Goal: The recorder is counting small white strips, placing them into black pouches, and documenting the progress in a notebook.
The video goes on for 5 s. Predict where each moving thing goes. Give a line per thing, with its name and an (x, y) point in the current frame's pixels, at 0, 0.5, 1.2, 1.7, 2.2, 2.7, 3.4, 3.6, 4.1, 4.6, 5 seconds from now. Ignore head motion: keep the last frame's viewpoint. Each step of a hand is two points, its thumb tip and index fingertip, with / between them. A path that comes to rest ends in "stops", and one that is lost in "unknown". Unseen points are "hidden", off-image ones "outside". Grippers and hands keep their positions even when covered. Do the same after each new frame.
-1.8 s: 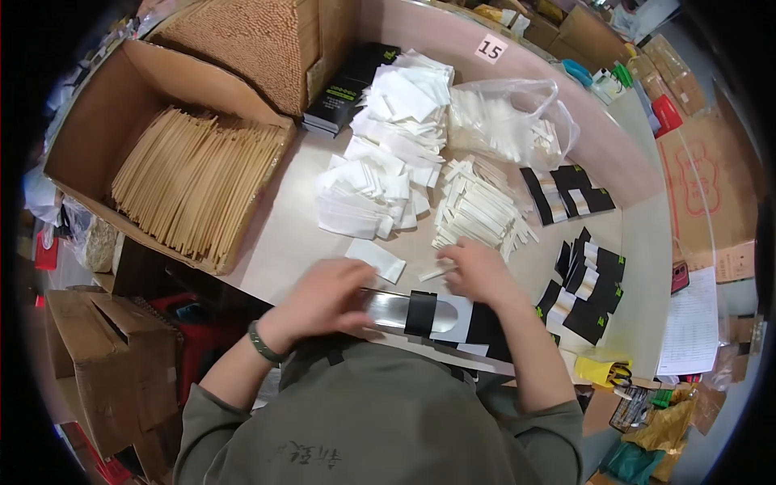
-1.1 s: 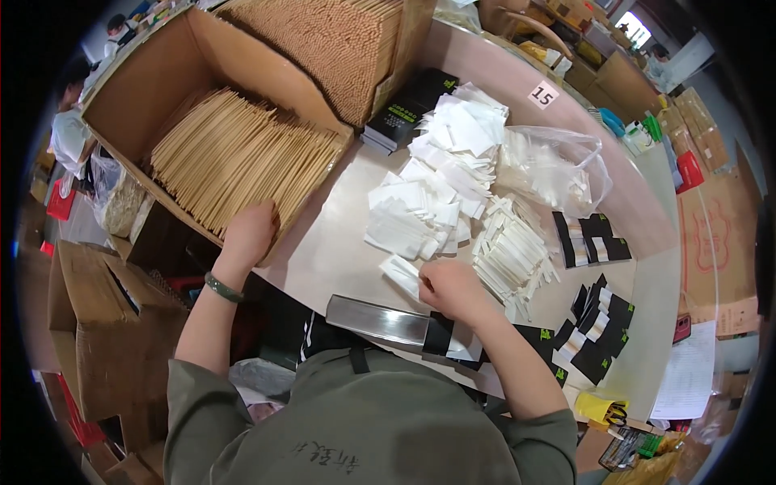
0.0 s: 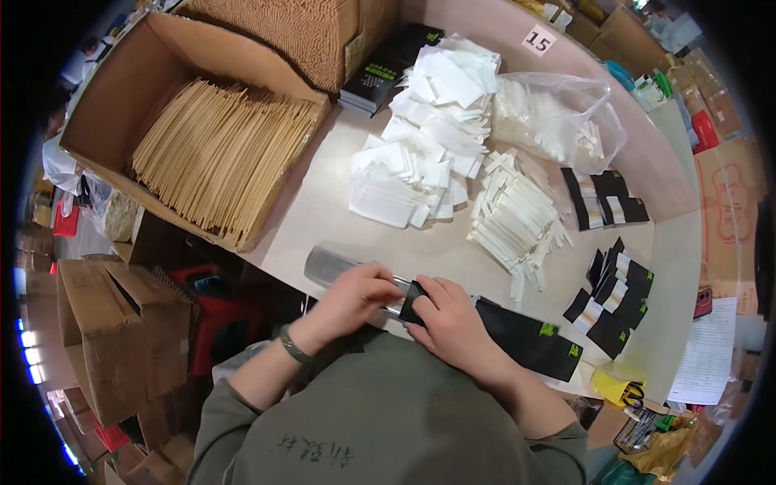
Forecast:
long shiny metal scoop: (370, 281) (415, 282) (465, 307) (414, 305) (383, 300) (383, 300) (383, 300) (383, 300) (398, 292) (409, 284) (400, 264)
black paper pouch: (497, 327) (504, 334) (595, 330) stops
black paper pouch: hidden hidden (550, 351) (522, 331) (515, 329) (515, 329) (515, 329) (515, 329) (506, 330) (510, 336) (516, 323)
wooden chopstick: hidden hidden hidden hidden hidden hidden (289, 226) (371, 211) (371, 232) (372, 253) (372, 270)
wooden chopstick: hidden hidden hidden hidden hidden hidden (292, 226) (375, 214) (388, 236) (401, 260) (412, 280)
folded white napkin: hidden hidden hidden hidden (389, 240) (386, 230) (370, 291) (382, 287) (402, 290) hidden hidden
small white wrapped strip: hidden hidden hidden hidden (502, 258) (453, 268) (374, 283) (387, 281) hidden hidden hidden
left hand: (387, 300)/(393, 293) (384, 297)/(395, 248) (404, 332)/(416, 304) (378, 317)/(405, 276) (362, 254)/(356, 217) (248, 200)/(246, 202) (305, 254)/(305, 251) (322, 253)/(325, 248) (384, 289)/(379, 284) (392, 278)/(386, 269) (309, 254)/(310, 249)
right hand: (412, 331)/(419, 309) (434, 323)/(439, 298) (466, 332)/(483, 320) (446, 311)/(454, 315) (508, 265)/(514, 263) (411, 249)/(414, 249) (395, 303)/(395, 294) (409, 300)/(416, 293) (418, 325)/(421, 307) (421, 317)/(428, 290) (440, 319)/(454, 302)

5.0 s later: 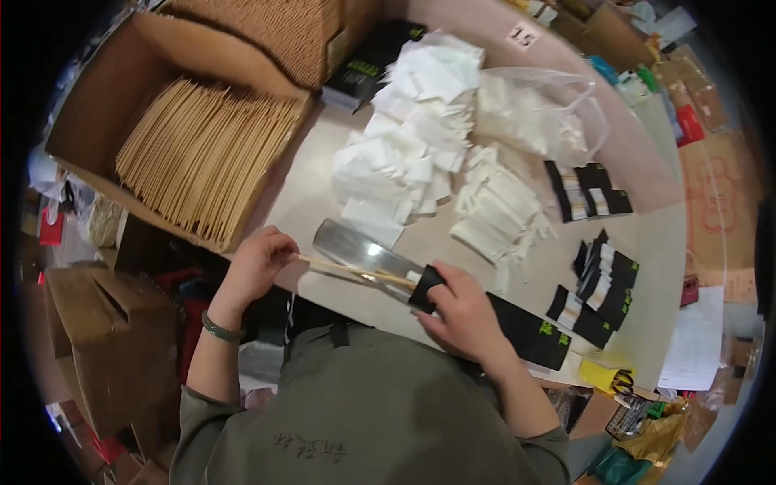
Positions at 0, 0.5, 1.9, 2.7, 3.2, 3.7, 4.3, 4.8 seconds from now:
long shiny metal scoop: (382, 264) (362, 265) hidden (359, 263) (353, 267) (377, 260) (399, 276) (375, 275)
wooden chopstick: (354, 270) (342, 285) (348, 289) (347, 280) (133, 250) hidden hidden hidden
left hand: (291, 258)/(291, 252) (269, 278)/(266, 275) (279, 287)/(278, 282) (276, 267)/(276, 262) (208, 279)/(211, 279) (166, 240)/(162, 236) (197, 183)/(195, 181) (301, 260)/(302, 258)

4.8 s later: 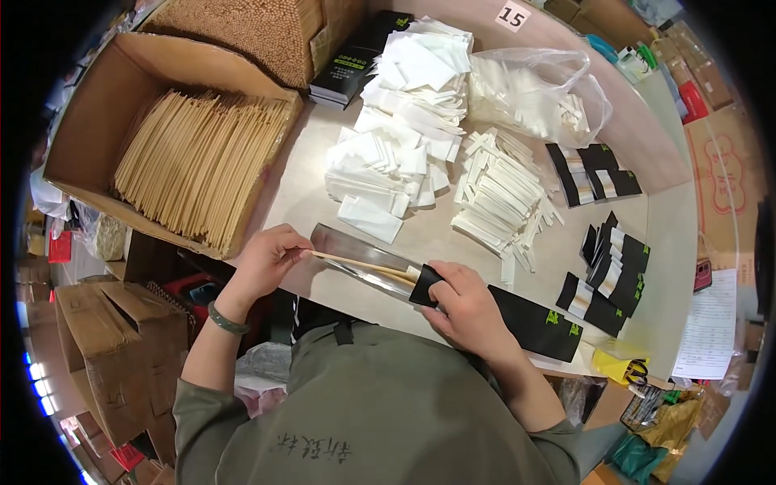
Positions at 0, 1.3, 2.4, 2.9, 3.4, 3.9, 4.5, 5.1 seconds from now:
long shiny metal scoop: (376, 266) (370, 268) hidden hidden hidden (385, 241) (406, 276) (410, 285)
black paper pouch: (500, 308) (494, 304) (512, 308) (511, 308) (517, 310) (609, 303) stops
wooden chopstick: (361, 264) (389, 270) hidden hidden hidden hidden hidden hidden
left hand: (306, 254)/(307, 251) (366, 263)/(370, 262) (390, 256)/(389, 236) (399, 249)/(411, 241) (381, 275)/(391, 227) (370, 283)/(364, 258) (382, 300)/(393, 262) (389, 302)/(413, 263)
right hand: (428, 312)/(440, 299) (418, 310)/(428, 290) (393, 291)/(398, 266) (390, 282)/(395, 258) (396, 290)/(400, 269) (518, 294)/(531, 276) (460, 298)/(473, 305) (452, 291)/(459, 295)

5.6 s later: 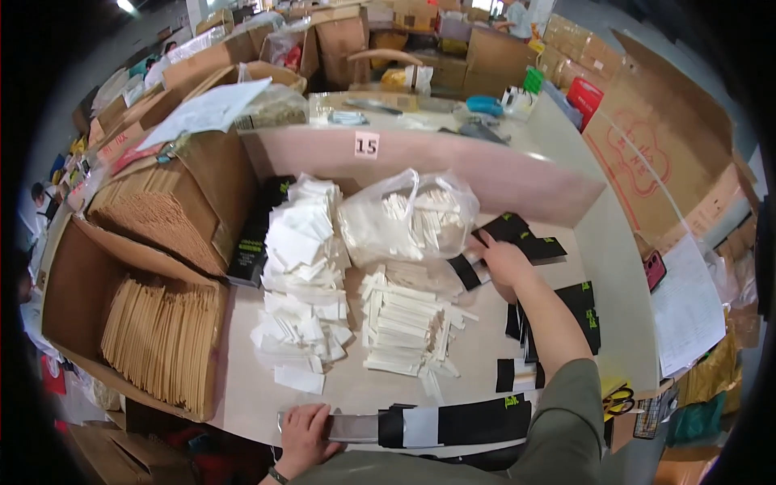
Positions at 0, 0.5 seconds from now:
small batch of filled black pouches: (509, 246) (523, 257)
right hand: (490, 262)/(477, 245) (489, 293)/(485, 269)

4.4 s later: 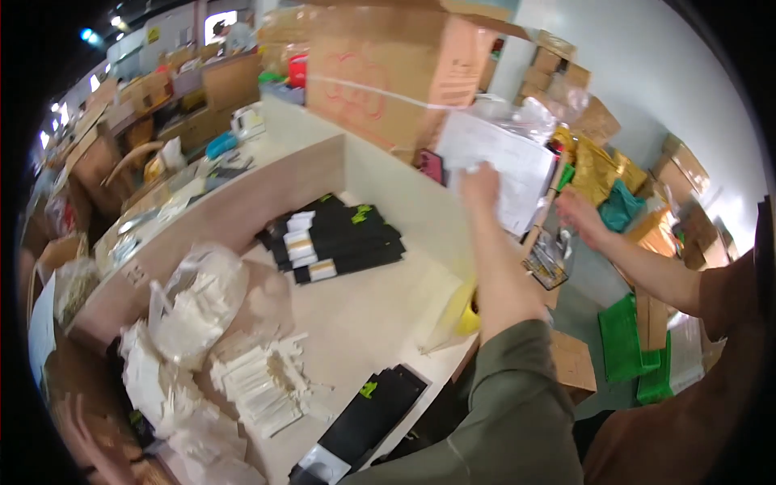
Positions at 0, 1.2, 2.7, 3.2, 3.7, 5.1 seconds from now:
black paper pouch: (352, 434) (352, 434) (352, 434) (352, 434) (352, 434) (363, 423)
small batch of filled black pouches: (303, 223) (270, 222) (290, 224) stops
large batch of filled black pouches: (343, 245) (304, 244) (328, 227) stops
pair of wooden chopsticks: hidden hidden hidden hidden outside (295, 480)
small white wrapped strip: hidden hidden (272, 372) (256, 369) (253, 465) hidden
right hand: (452, 166)/(472, 160) (312, 222)/(327, 202) (278, 371)/(284, 366) (270, 384)/(271, 380) (272, 460)/(271, 458) (334, 483)/(321, 472)

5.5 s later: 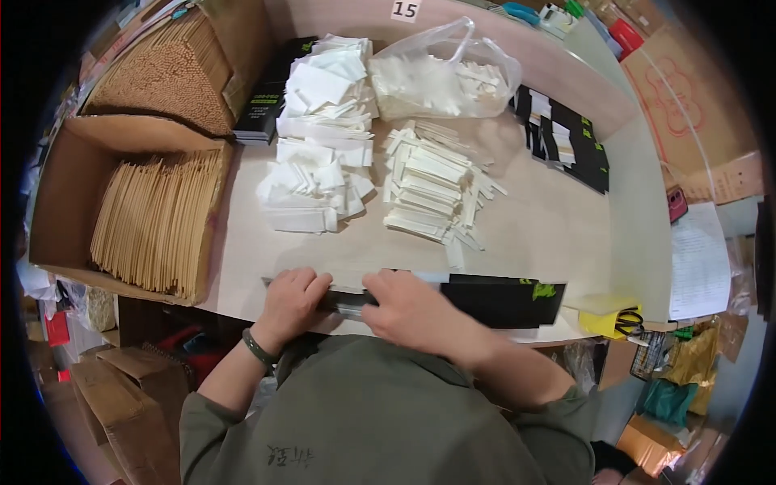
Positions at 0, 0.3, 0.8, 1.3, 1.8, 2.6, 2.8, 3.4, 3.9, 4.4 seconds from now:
long shiny metal scoop: (339, 301) (391, 307) (344, 291) (336, 299) (300, 303) (300, 303) (303, 300) (311, 281) (346, 278) (360, 287)
black paper pouch: (467, 298) (566, 222) stops
black paper pouch: hidden (450, 300) (473, 300) (436, 298) (436, 298) (436, 298) (450, 292) (463, 297) (577, 209) (577, 209)
black paper pouch: hidden hidden hidden hidden hidden hidden hidden hidden (447, 301) (484, 302)
pair of wooden chopsticks: hidden hidden hidden hidden hidden (278, 237) (303, 306) hidden hidden hidden
folded white napkin: hidden hidden hidden hidden (302, 217) (309, 295) (318, 296) hidden hidden hidden
small white wrapped strip: hidden hidden hidden (407, 225) (315, 240) (316, 297) hidden hidden hidden hidden
left hand: (326, 308)/(324, 278) (365, 352)/(366, 327) (337, 317)/(327, 284) (304, 293)/(297, 249) (196, 254)/(193, 259) (250, 287)/(255, 280) (253, 313)/(257, 306) (368, 307)/(359, 266) (345, 324)/(340, 298) (341, 314)/(335, 283)
right hand: (387, 317)/(389, 308) (455, 319)/(461, 288) (396, 298)/(412, 303) (413, 231)/(418, 223) (339, 236)/(333, 229) (341, 307)/(344, 302) (373, 317)/(379, 304) (379, 313)/(370, 291) (445, 300)/(452, 268) (403, 295)/(423, 296)

